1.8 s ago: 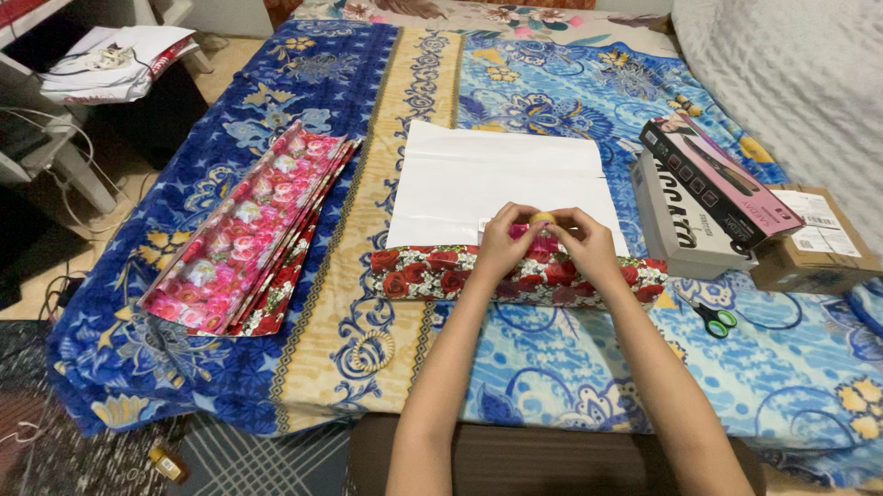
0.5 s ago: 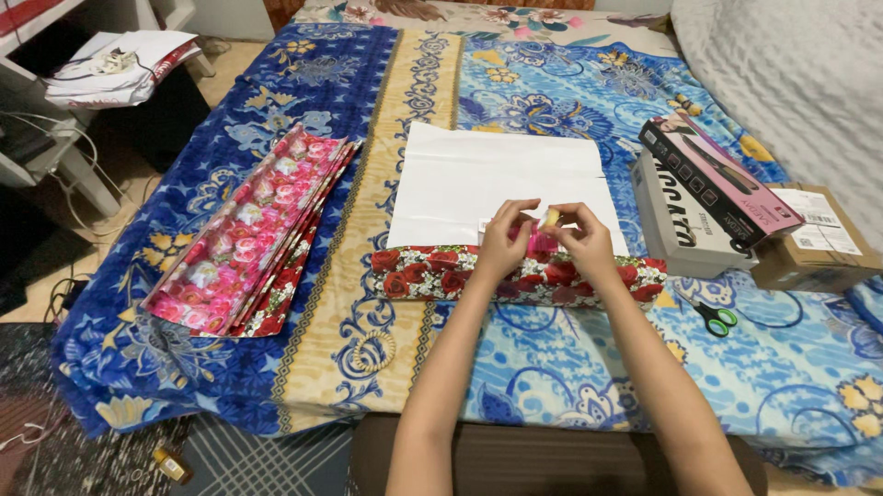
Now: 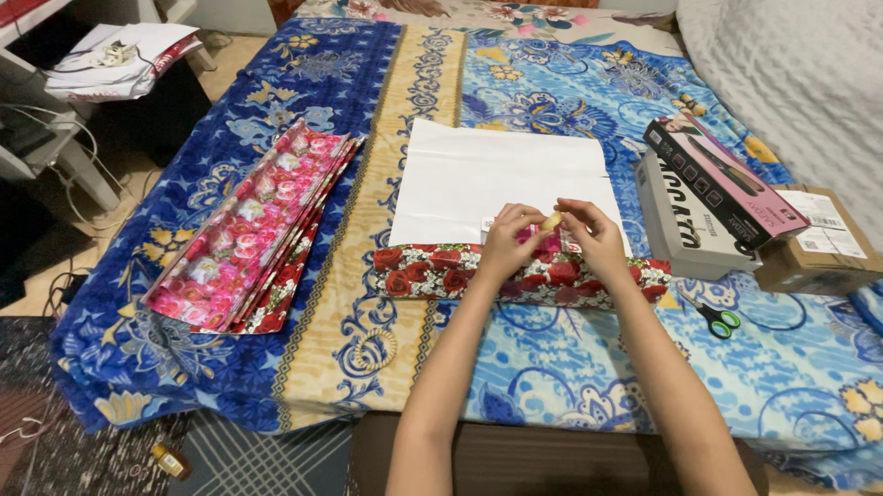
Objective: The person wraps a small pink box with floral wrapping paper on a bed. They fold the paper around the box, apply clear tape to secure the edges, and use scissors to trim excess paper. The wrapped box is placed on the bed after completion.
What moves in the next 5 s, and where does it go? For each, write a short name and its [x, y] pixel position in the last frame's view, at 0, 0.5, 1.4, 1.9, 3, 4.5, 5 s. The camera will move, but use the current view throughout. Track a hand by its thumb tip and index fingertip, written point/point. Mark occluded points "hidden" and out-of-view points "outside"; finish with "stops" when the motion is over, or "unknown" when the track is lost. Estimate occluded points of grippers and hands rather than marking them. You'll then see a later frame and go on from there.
small roll of clear tape: [550, 222] [553, 225] [548, 226] [550, 228] [547, 223] [540, 239] [540, 245]
right hand: [567, 218]/[560, 203] [563, 227]/[559, 213] [562, 228]/[559, 218] [565, 226]/[563, 218] [553, 232]/[559, 221] [556, 241]/[553, 232] [557, 240]/[553, 236]

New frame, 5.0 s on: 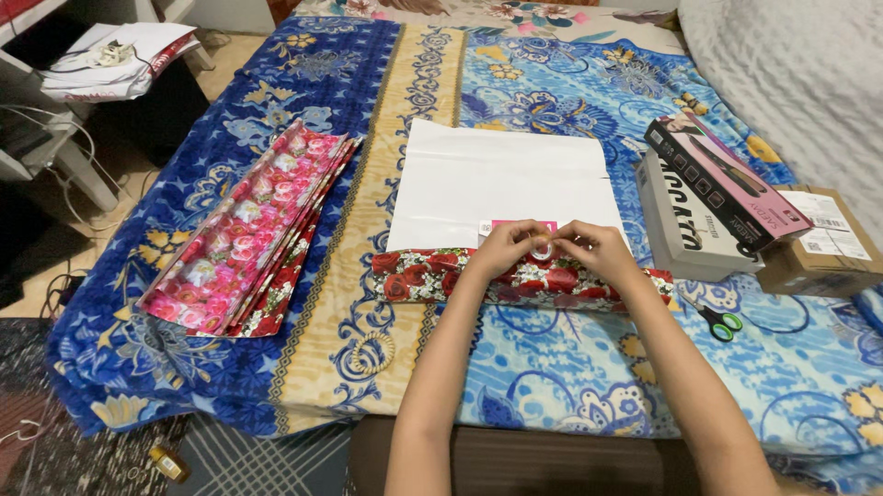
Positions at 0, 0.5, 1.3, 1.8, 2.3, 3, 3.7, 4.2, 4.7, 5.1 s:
left hand: [546, 240]/[549, 238] [546, 242]/[549, 239] [545, 240]/[548, 237] [545, 239]/[547, 236] [547, 242]/[552, 237] [546, 243]/[548, 216] [553, 241]/[545, 225] [542, 253]/[555, 227] stops
right hand: [558, 243]/[554, 239] [558, 247]/[555, 241] [559, 241]/[555, 236] [559, 242]/[557, 238] [555, 243]/[560, 237] [557, 242]/[559, 237] [559, 235]/[563, 229] [580, 223]/[580, 221] [587, 222]/[587, 218] [563, 245]/[569, 227]

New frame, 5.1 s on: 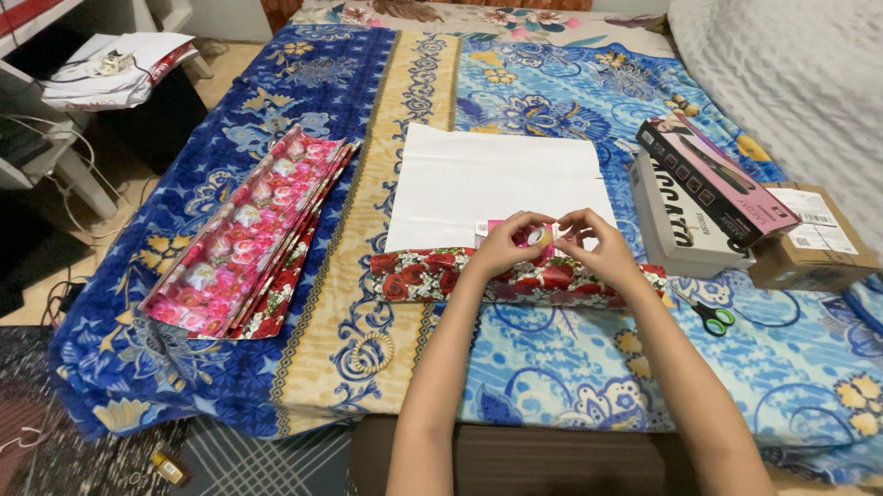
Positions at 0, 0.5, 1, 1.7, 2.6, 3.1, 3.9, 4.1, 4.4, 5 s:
small roll of clear tape: [539, 237] [544, 227] [548, 230] [533, 216] [532, 223] [524, 222] [517, 224] stops
green and black scissors: [708, 314] [708, 314] [740, 302] [595, 218] [553, 207] [540, 203] [551, 211] [553, 217] [569, 248] [550, 251]
left hand: [540, 250]/[551, 224] [550, 232]/[549, 212] [554, 237]/[553, 211] [537, 226]/[535, 196] [540, 231]/[528, 209] [534, 232]/[528, 209] [532, 222]/[534, 222] [532, 222]/[530, 222] [531, 219]/[534, 218] [530, 223]/[537, 214]
right hand: [555, 242]/[560, 224] [718, 306]/[724, 302] [725, 314]/[742, 305] [586, 233]/[592, 225] [542, 216]/[540, 212] [549, 215]/[544, 213] [550, 221]/[544, 224] [553, 226]/[545, 231] [573, 247]/[569, 278] [547, 255]/[557, 285]

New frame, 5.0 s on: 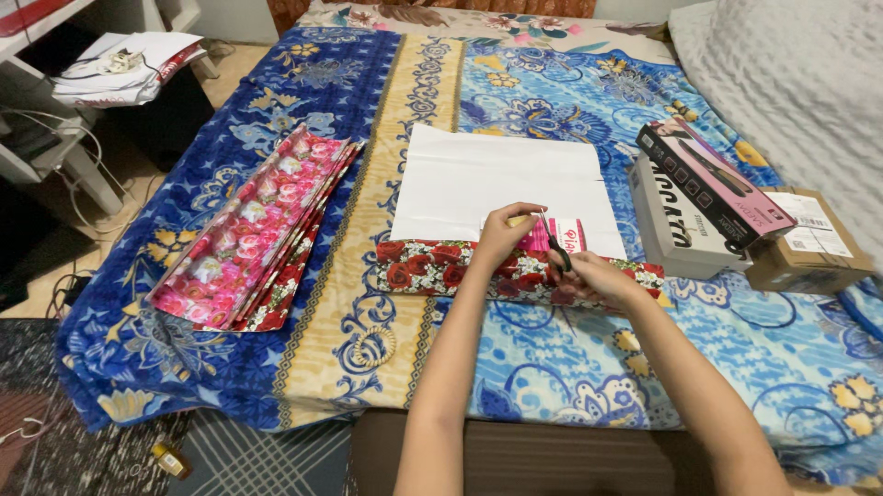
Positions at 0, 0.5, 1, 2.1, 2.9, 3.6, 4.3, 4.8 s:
green and black scissors: [556, 245] [558, 245] [679, 254] hidden [665, 311] stops
right hand: [553, 251]/[561, 281] [554, 254]/[563, 276] [677, 268]/[693, 264] [651, 289]/[653, 276] [543, 250]/[542, 246] [541, 247]/[539, 242] [571, 235]/[574, 231] [572, 223]/[576, 218]

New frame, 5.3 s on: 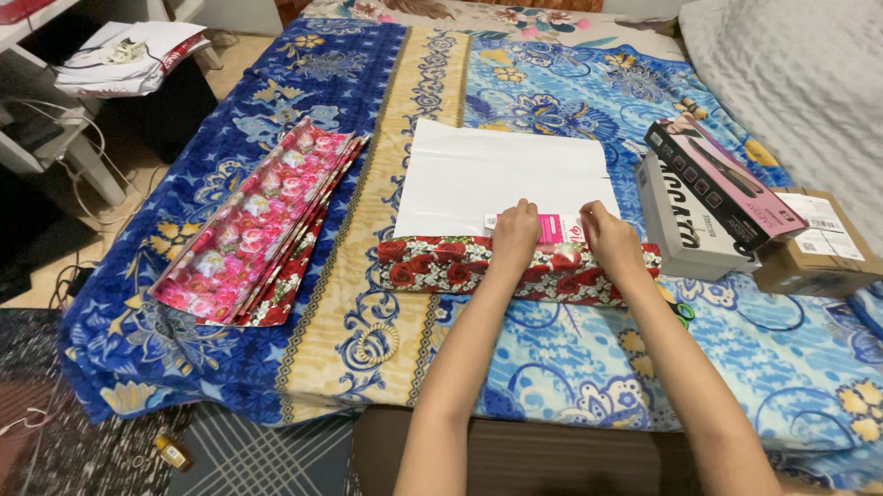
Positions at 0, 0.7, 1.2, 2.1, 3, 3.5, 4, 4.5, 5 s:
left hand: [545, 247]/[530, 220] [534, 222]/[530, 216] [533, 218]/[531, 213] [529, 222]/[531, 215] [529, 220]/[531, 214] [532, 220]/[531, 215] [539, 219]/[532, 217] [532, 218]/[530, 215] [532, 218]/[528, 216]
right hand: [583, 217]/[586, 211] [561, 242]/[557, 233] [555, 243]/[554, 233] [555, 249]/[556, 240] [554, 254]/[546, 245] [588, 237]/[587, 223] [607, 239]/[609, 233] [554, 246]/[549, 240] [630, 205]/[633, 202]

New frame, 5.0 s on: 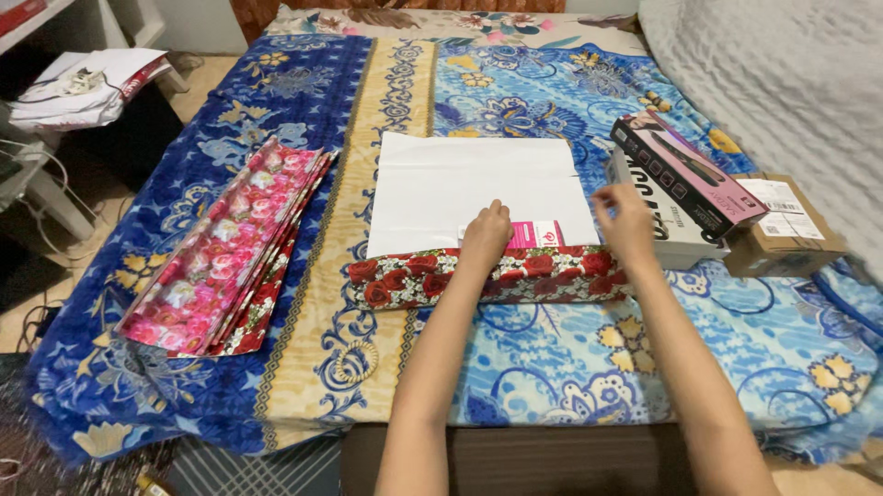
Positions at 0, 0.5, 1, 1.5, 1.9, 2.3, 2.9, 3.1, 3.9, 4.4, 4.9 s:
small roll of clear tape: hidden hidden hidden hidden hidden hidden [462, 231] [460, 251] [460, 274] [503, 274] [555, 273]
small pink box: [519, 234] [521, 234] [523, 234] [522, 235] [522, 235] [521, 236] [512, 252] [507, 259] [506, 257] stops
red floral wrapping paper sheet with white back: [480, 215] [483, 222] [482, 219] [479, 218] [480, 219] [481, 219] [483, 245] [478, 283] stops
left hand: [505, 222]/[501, 220] [507, 221]/[504, 218] [513, 225]/[507, 221] [513, 225]/[508, 220] [513, 224]/[506, 220] [512, 225]/[506, 221] [475, 225]/[471, 226] [470, 245]/[462, 247] [476, 277]/[475, 275] [524, 287]/[536, 259] [505, 260]/[515, 255]
right hand: [598, 203]/[601, 199] [661, 210]/[668, 210] [602, 248]/[600, 246] [579, 242]/[572, 230] [588, 239]/[584, 231] [587, 238]/[574, 230] [534, 251]/[561, 220] [529, 265]/[552, 226] [539, 275]/[522, 240] [533, 311]/[532, 278] [555, 283]/[564, 271]

